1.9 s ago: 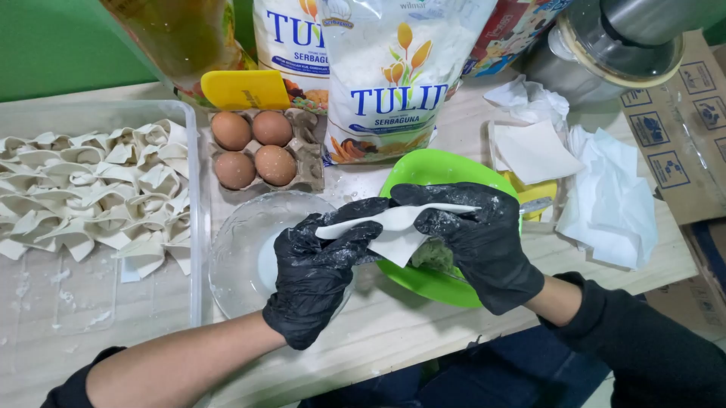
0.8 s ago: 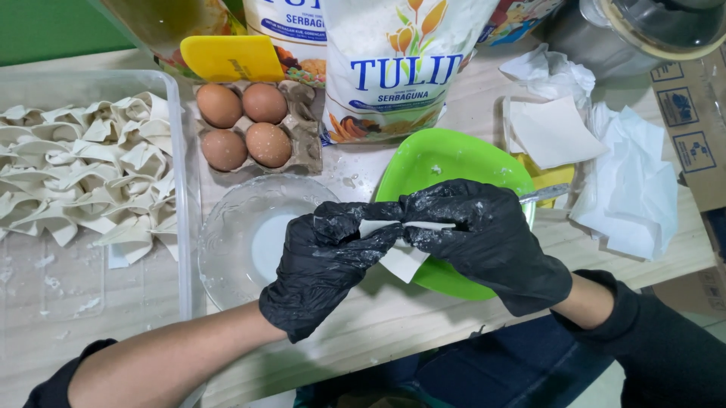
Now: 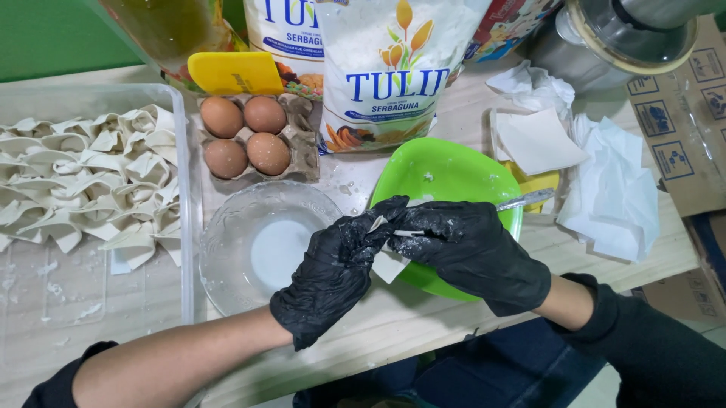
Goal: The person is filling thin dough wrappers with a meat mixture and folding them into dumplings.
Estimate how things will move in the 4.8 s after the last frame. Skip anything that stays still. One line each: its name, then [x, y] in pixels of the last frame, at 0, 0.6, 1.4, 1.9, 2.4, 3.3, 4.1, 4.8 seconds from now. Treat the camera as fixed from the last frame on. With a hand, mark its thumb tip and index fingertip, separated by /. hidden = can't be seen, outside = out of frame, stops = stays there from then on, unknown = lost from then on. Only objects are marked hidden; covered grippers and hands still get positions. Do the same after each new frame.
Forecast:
folded dumpling: [390, 245] [389, 245] [227, 254] [253, 254] [260, 263] [272, 276] [276, 277] [282, 283]
left hand: [382, 233]/[399, 205] [397, 226]/[400, 215] [235, 221]/[222, 212] [246, 255]/[248, 217] [248, 257]/[249, 216] [260, 269]/[263, 226] [263, 269]/[262, 225] [267, 281]/[271, 231]
right hand: [403, 250]/[402, 225] [406, 238]/[409, 223] [325, 238]/[326, 220] [328, 215]/[323, 212] [307, 215]/[289, 205] [321, 220]/[311, 221] [304, 232]/[285, 237] [283, 246]/[265, 250]

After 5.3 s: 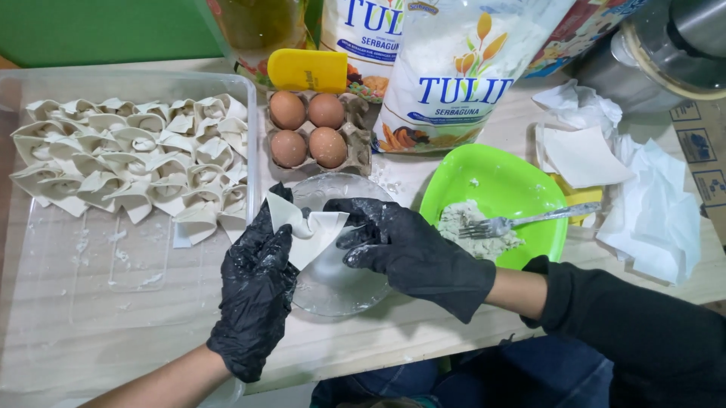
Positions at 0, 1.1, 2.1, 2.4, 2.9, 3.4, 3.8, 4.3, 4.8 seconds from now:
folded dumpling: [305, 229] [322, 251] [327, 266] [323, 266] [327, 276] [230, 285] [142, 242] [159, 226] [156, 226]
left hand: [290, 234]/[279, 198] [309, 275]/[302, 224] [323, 255]/[327, 237] [322, 246]/[325, 263] [325, 258]/[326, 257] [241, 279]/[243, 245] [142, 232]/[136, 213] [150, 222]/[145, 198] [121, 215]/[126, 189]
right hand: [348, 251]/[332, 209] [329, 240]/[323, 212] [331, 249]/[322, 232] [319, 238]/[306, 228] [323, 244]/[311, 234] [252, 191]/[226, 172] [187, 233]/[190, 191] [196, 226]/[199, 195] [220, 222]/[208, 209]

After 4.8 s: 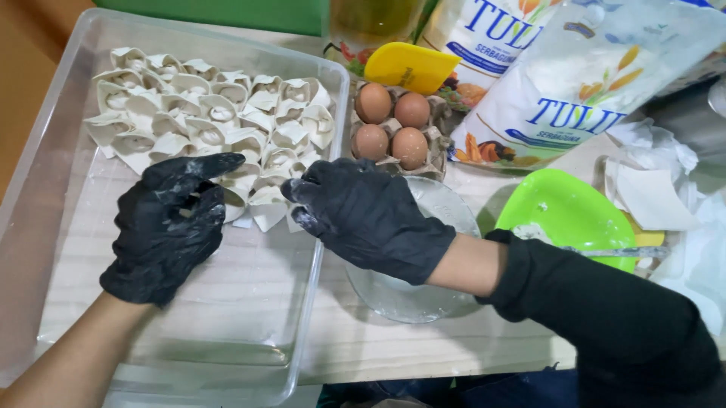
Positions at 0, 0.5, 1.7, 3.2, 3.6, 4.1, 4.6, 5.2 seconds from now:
square dough wrapper: [652, 198] [652, 198] [652, 198] [467, 201] [466, 201] [465, 205] [469, 212] [472, 208]
metal fork: [599, 253] [599, 253] [599, 253] [599, 253] [598, 265] [645, 264] [641, 244] [618, 240]
left hand: [218, 189]/[232, 163] [482, 316]/[490, 255] [572, 270]/[596, 243] [495, 230]/[506, 191] [527, 203]/[505, 182] [524, 204]/[500, 184] [513, 207]/[489, 190] [520, 207]/[490, 189]
right hand: [306, 210]/[294, 194] [504, 294]/[507, 253] [650, 221]/[636, 206] [623, 254]/[612, 234] [572, 263]/[572, 234] [582, 268]/[584, 260] [567, 248]/[577, 248] [545, 264]/[550, 248]

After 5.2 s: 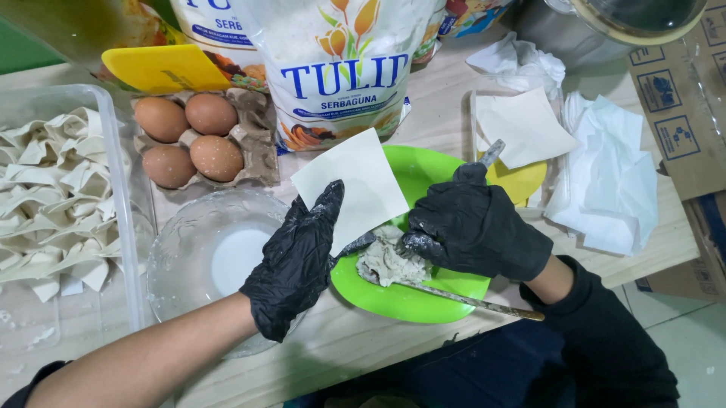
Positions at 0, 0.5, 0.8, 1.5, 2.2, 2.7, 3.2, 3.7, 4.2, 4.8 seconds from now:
square dough wrapper: [351, 189] [349, 185] [352, 185] [354, 179] [270, 187] [193, 230] [216, 232] [229, 242] [227, 238] [185, 227]
metal fork: [448, 201] [472, 205] [450, 199] [430, 197] [458, 193] [418, 217] stops
left hand: [334, 194]/[328, 173] [334, 192]/[326, 173] [328, 191]/[329, 183] [327, 220]/[337, 184] [296, 251]/[249, 186] [160, 265]/[156, 230] [183, 266]/[179, 241] [182, 276]/[186, 249] [222, 306]/[161, 252] [88, 254]/[149, 214]
right hand: [408, 238]/[414, 218] [420, 226]/[437, 220] [404, 232]/[409, 215] [396, 244]/[398, 228] [428, 196]/[434, 166] [372, 201]/[364, 180] [264, 303]/[237, 263] [205, 329]/[158, 293] [213, 326]/[167, 259] [256, 330]/[241, 264]

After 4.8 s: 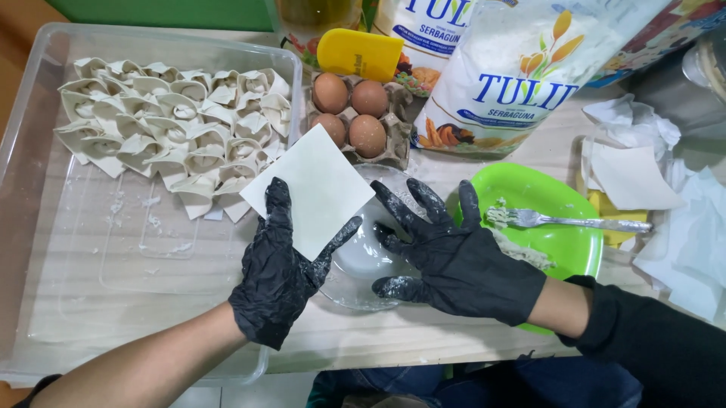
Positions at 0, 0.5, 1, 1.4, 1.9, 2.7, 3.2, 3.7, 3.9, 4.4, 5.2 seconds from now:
square dough wrapper: [309, 190] [329, 202] [342, 211] [336, 206] [327, 198] [342, 212] [322, 193] [328, 193] [338, 206] [346, 202] [352, 215]
left hand: [280, 183]/[307, 168] [322, 221]/[322, 194] [342, 271]/[321, 205] [338, 267]/[316, 201] [335, 249]/[302, 194] [345, 273]/[321, 213] [341, 268]/[323, 208] [337, 262]/[303, 200] [338, 262]/[297, 198] [337, 238]/[291, 180] [360, 252]/[343, 192]
right hand: [381, 289]/[375, 230] [358, 289]/[331, 231] [353, 287]/[337, 215] [355, 307]/[331, 240] [374, 273]/[355, 213] [366, 248]/[346, 188] [394, 241]/[397, 177] [441, 200]/[416, 158] [371, 241]/[350, 173] [408, 278]/[360, 240] [402, 267]/[363, 215]

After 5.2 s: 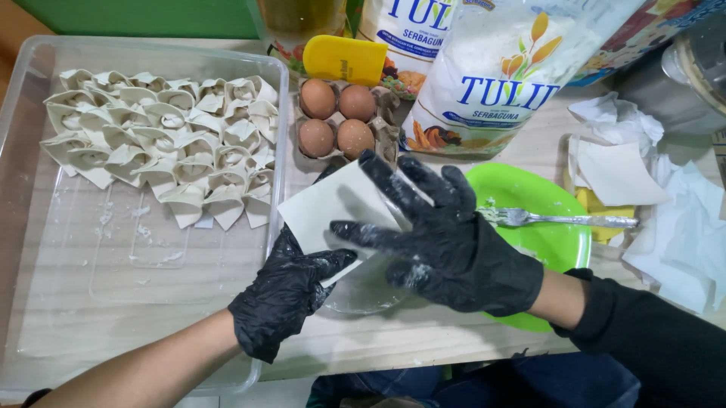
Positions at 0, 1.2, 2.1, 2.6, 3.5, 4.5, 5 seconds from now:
square dough wrapper: [339, 221] [355, 251] [340, 223] [331, 211] [347, 225] [360, 245] [301, 197]
left hand: [348, 257]/[330, 198] [366, 277]/[369, 226] [326, 284]/[310, 220] [320, 222]/[310, 190] [341, 272]/[332, 221] [360, 267]/[348, 221] [270, 231]/[299, 240]
right hand: [388, 272]/[347, 222] [363, 296]/[339, 223] [348, 321]/[317, 252] [400, 234]/[361, 186] [385, 286]/[354, 221] [401, 269]/[361, 212] [588, 234]/[577, 189]

